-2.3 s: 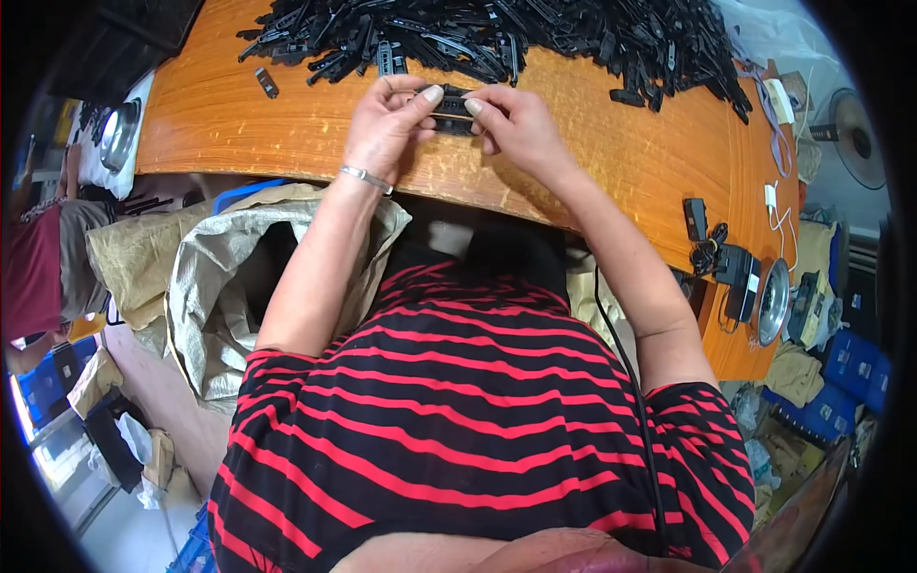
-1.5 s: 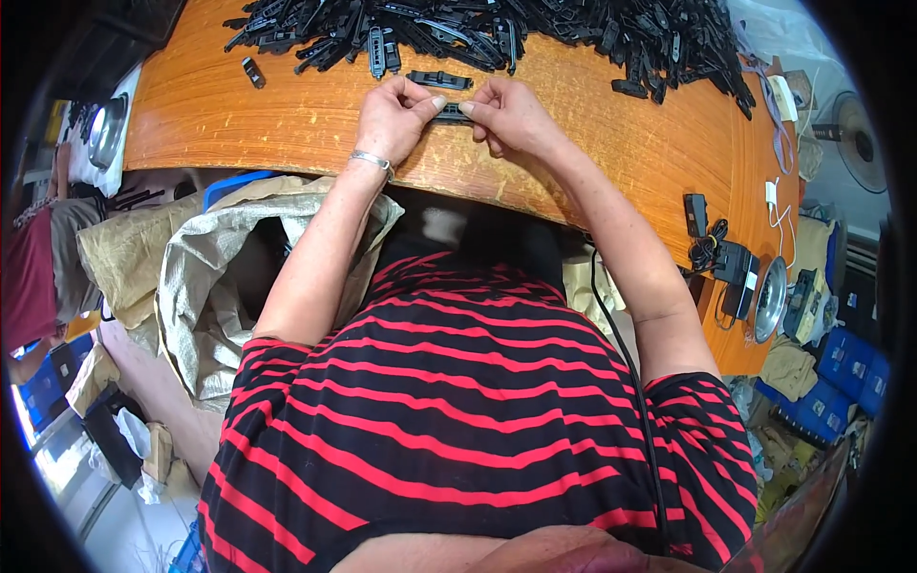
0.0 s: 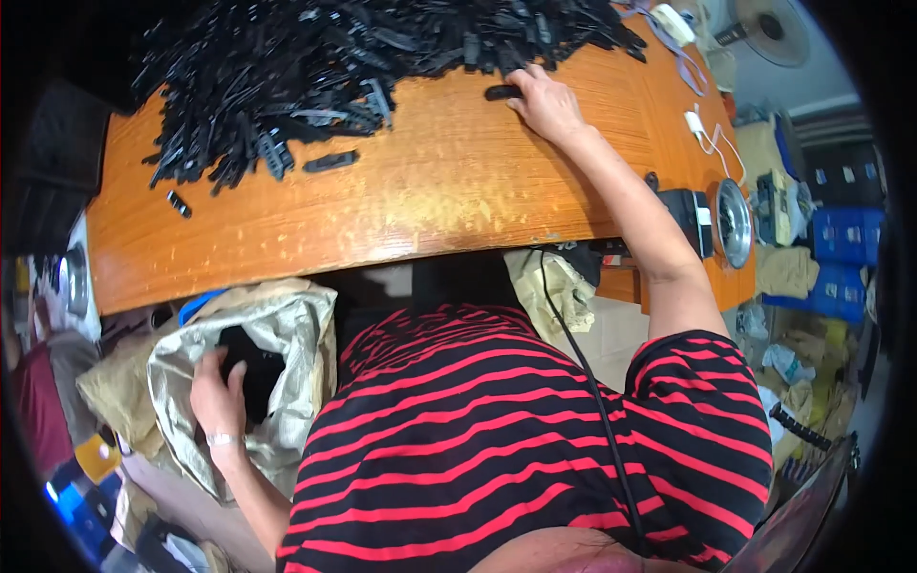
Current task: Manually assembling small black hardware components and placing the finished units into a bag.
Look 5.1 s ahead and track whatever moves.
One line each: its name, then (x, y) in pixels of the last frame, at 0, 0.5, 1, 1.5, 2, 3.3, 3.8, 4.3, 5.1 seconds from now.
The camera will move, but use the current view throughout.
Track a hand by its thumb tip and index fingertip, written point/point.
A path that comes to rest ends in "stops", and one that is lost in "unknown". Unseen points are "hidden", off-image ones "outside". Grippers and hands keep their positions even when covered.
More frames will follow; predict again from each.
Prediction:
black slotted strip: (331, 162) (343, 159) (359, 151) (378, 180) (380, 184) hidden hidden hidden hidden
black slotted strip: hidden hidden hidden hidden hidden hidden (352, 150) (343, 168) (338, 203)
left hand: (233, 361)/(220, 350) (333, 165)/(330, 150) (354, 161)/(350, 147) (362, 176)/(358, 172) (370, 180)/(354, 185) (260, 292)/(249, 283) (337, 146)/(338, 135) (331, 181)/(320, 176) (332, 197)/(324, 188)
right hand: (514, 97)/(517, 83) (391, 178)/(395, 170) (382, 154)/(379, 163) (392, 171)/(408, 174) (386, 177)/(408, 177) (469, 103)/(469, 82) (445, 155)/(438, 137) (419, 208)/(413, 185) (367, 203)/(369, 184)

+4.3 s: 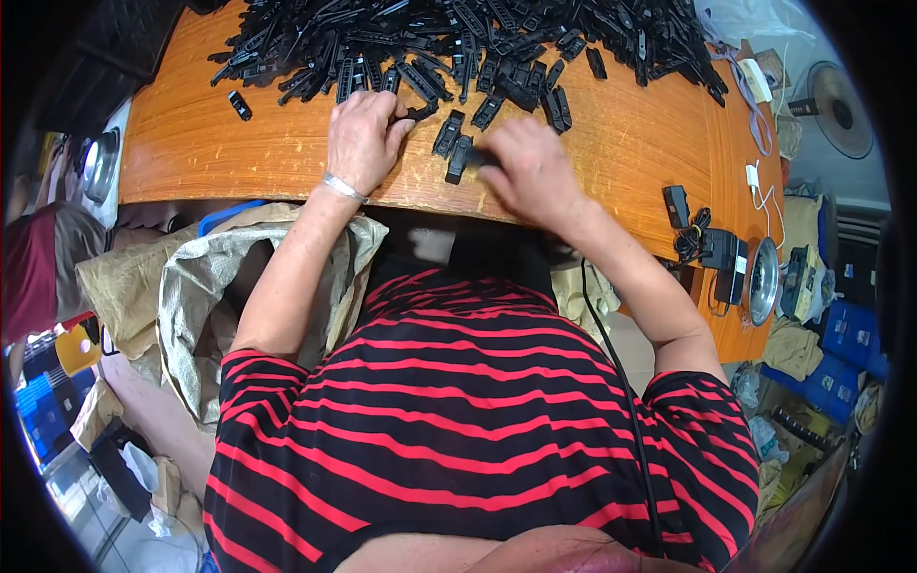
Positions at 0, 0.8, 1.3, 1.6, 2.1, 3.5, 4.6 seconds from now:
black slotted strip: (420, 112) (407, 143) (445, 149) (446, 151) (444, 152) hidden hidden
black plastic housing: (449, 133) (449, 133) (449, 133) (449, 133) (449, 133) (421, 167) (428, 171)
black slotted strip: hidden (389, 93) (389, 93) (389, 93) (389, 93) (385, 95) (433, 152)
left hand: (404, 121)/(395, 113) (404, 135)/(396, 126) (425, 139)/(419, 133) (430, 140)/(419, 141) (431, 146)/(413, 146) (397, 106)/(374, 94) (420, 149)/(410, 150)
right hand: (487, 171)/(489, 146) (439, 151)/(444, 133) (463, 143)/(468, 152) (458, 143)/(469, 152) (454, 152)/(476, 153) (434, 157)/(442, 151) (439, 140)/(454, 140)

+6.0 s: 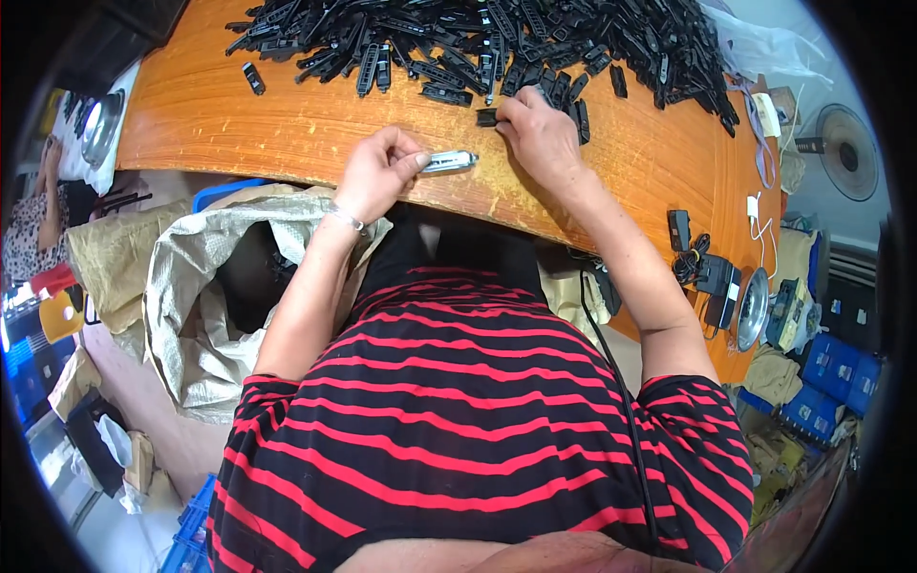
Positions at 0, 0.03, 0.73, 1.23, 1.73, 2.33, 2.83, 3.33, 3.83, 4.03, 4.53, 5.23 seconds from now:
black slotted strip: (447, 160) (444, 156) (437, 133) (438, 131) (432, 141) (430, 150) (254, 254) hidden hidden hidden hidden hidden
black plastic housing: (489, 117) (482, 120) (439, 147) (439, 144) (432, 148) (430, 155) (254, 257) hidden hidden hidden hidden hidden
black slotted strip: (446, 95) (446, 95) (446, 95) (446, 95) (446, 95) (446, 95) (446, 95) (435, 75) (447, 94) (447, 108) (446, 127) (432, 141)
left hand: (421, 157)/(412, 158) (417, 153)/(409, 155) (423, 128)/(417, 122) (420, 124)/(416, 123) (421, 131)/(408, 136) (416, 144)/(401, 144) (241, 255)/(240, 254) (407, 90)/(414, 65) (431, 101)/(429, 81) (432, 108)/(423, 93) (434, 116)/(422, 117) (414, 137)/(398, 136)
right hand: (502, 121)/(503, 110) (495, 126)/(496, 117) (449, 135)/(433, 121) (451, 125)/(464, 130) (441, 136)/(461, 143) (440, 142)/(459, 142) (455, 104)/(466, 94) (450, 141)/(455, 131) (463, 89)/(469, 88) (462, 102)/(465, 110) (461, 124)/(467, 130) (444, 141)/(456, 137)

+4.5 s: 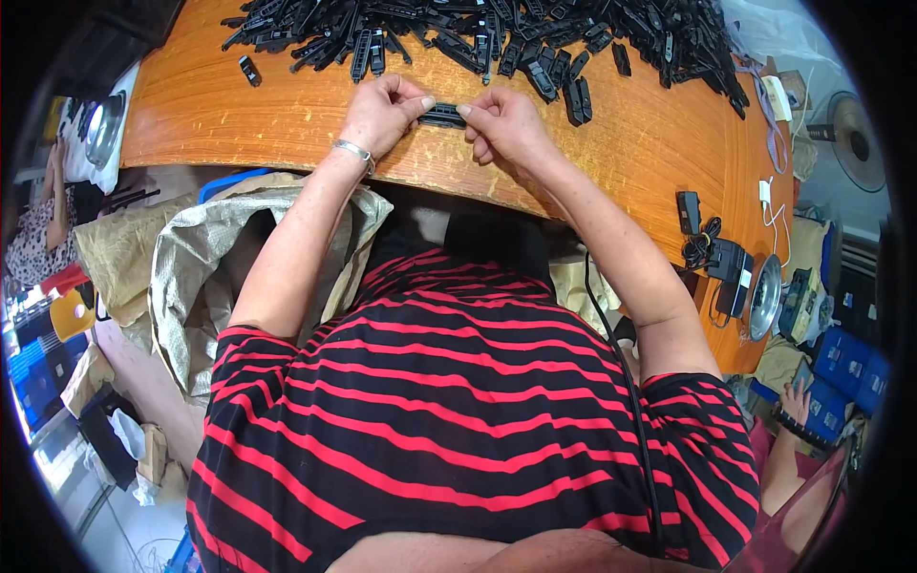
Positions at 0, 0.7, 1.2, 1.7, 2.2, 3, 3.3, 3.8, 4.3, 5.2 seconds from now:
black slotted strip: (444, 110) (430, 125) hidden hidden hidden hidden hidden hidden hidden hidden
black plastic housing: hidden hidden (535, 67) (487, 105) (470, 121) (471, 121) (472, 122) (453, 158) hidden hidden
black slotted strip: hidden hidden hidden (457, 68) (491, 82) (472, 112) (472, 113) (453, 153) hidden hidden
black plastic housing: hidden hidden hidden hidden hidden (571, 101) (571, 101) (571, 101) (574, 97) (446, 112)
left hand: (432, 100)/(420, 102) (412, 122)/(396, 121) (280, 194)/(269, 185) (445, 63)/(456, 50) (470, 86)/(460, 72) (462, 100)/(447, 101) (464, 108)/(443, 105) (428, 146)/(428, 144) (278, 210)/(270, 199) (409, 84)/(399, 81)
right hand: (460, 107)/(467, 113) (443, 125)/(455, 121) (527, 78)/(536, 57) (503, 103)/(508, 97) (490, 83)/(495, 67) (483, 108)/(495, 113) (481, 112)/(502, 119) (477, 139)/(484, 143) (563, 105)/(576, 99) (467, 112)/(467, 104)

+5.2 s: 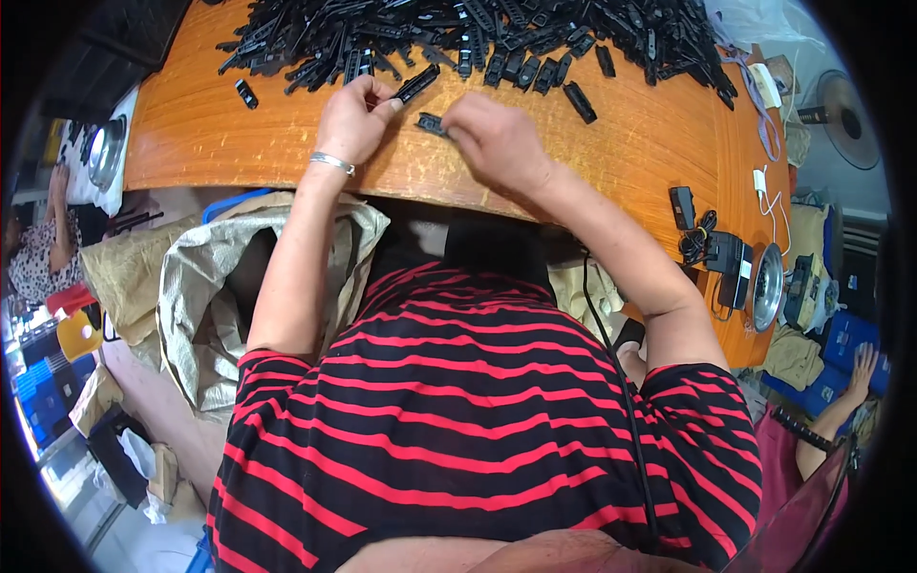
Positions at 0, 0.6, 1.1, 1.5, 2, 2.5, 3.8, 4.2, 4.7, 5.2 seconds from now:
black plastic housing: (434, 126) (443, 130) (447, 132) (438, 151) hidden hidden hidden hidden hidden hidden
black slotted strip: (415, 85) (447, 119) (449, 125) (438, 145) hidden hidden hidden hidden hidden hidden
black plastic housing: (580, 102) (580, 102) (580, 102) (580, 102) (579, 99) (436, 130) (420, 142) (420, 137) (388, 184) hidden
black slotted strip: hidden (349, 76) (349, 76) (349, 76) (349, 76) (351, 69) (427, 131) (425, 130) (387, 174) hidden
left hand: (398, 101)/(388, 98) (432, 101)/(428, 101) (434, 111)/(420, 112) (425, 132)/(418, 129) (238, 254)/(232, 246) (359, 83)/(344, 67) (417, 120)/(406, 120) (417, 120)/(405, 111) (379, 163)/(381, 159) (281, 226)/(276, 216)
right hand: (455, 124)/(454, 117) (462, 118)/(470, 125) (458, 124)/(473, 131) (453, 148)/(462, 151) (578, 107)/(592, 96) (454, 141)/(461, 123) (437, 130)/(453, 136) (437, 129)/(459, 134) (454, 142)/(464, 137) (539, 92)/(542, 81)

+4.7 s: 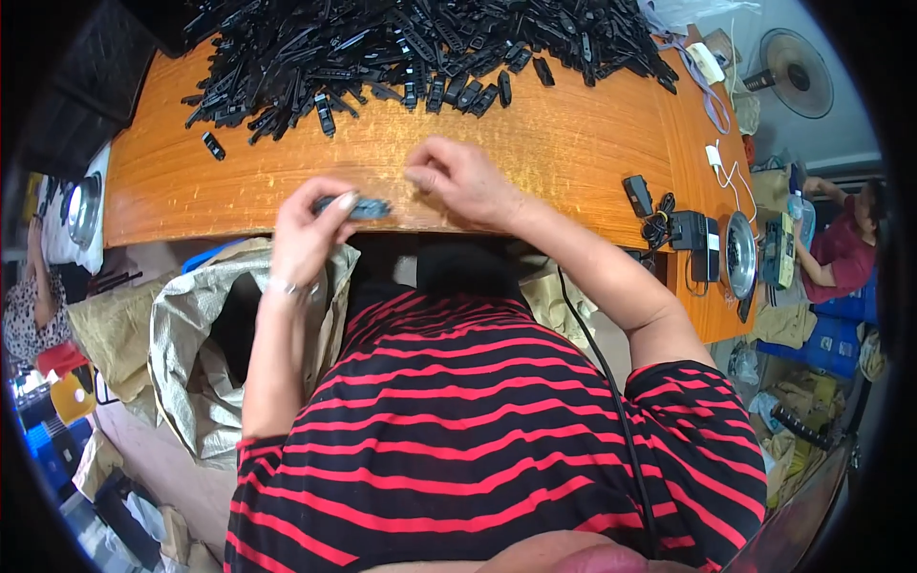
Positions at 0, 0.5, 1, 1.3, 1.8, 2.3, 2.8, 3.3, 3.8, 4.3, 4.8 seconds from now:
black plastic housing: hidden (483, 109) (392, 170) (393, 169) (396, 166) (399, 166) (401, 167) (398, 191) hidden hidden hidden
black slotted strip: (325, 115) (325, 115) (341, 120) (350, 122) (389, 149) (396, 158) (401, 161) (398, 186) hidden hidden hidden
black plastic housing: hidden hidden hidden hidden hidden hidden hidden (469, 94) (475, 93) (425, 145) (418, 175)
black slotted strip: hidden hidden hidden hidden hidden hidden hidden hidden (361, 101) (366, 111) (354, 127)
left hand: (347, 196)/(348, 192) (261, 265)/(255, 255) (339, 113)/(330, 103) (341, 130)/(332, 123) (376, 143)/(372, 142) (385, 159)/(375, 161) (389, 162)/(370, 165) (389, 187)/(386, 184) (230, 316)/(219, 296) (352, 118)/(356, 100) (353, 130)/(343, 121)
right hand: (415, 168)/(424, 163) (491, 111)/(493, 100) (413, 170)/(413, 164) (413, 154)/(409, 147) (406, 135)/(409, 132) (407, 146)/(417, 149) (407, 152)/(425, 156) (406, 174)/(418, 174) (483, 96)/(480, 80) (441, 142)/(443, 138) (421, 145)/(435, 141)

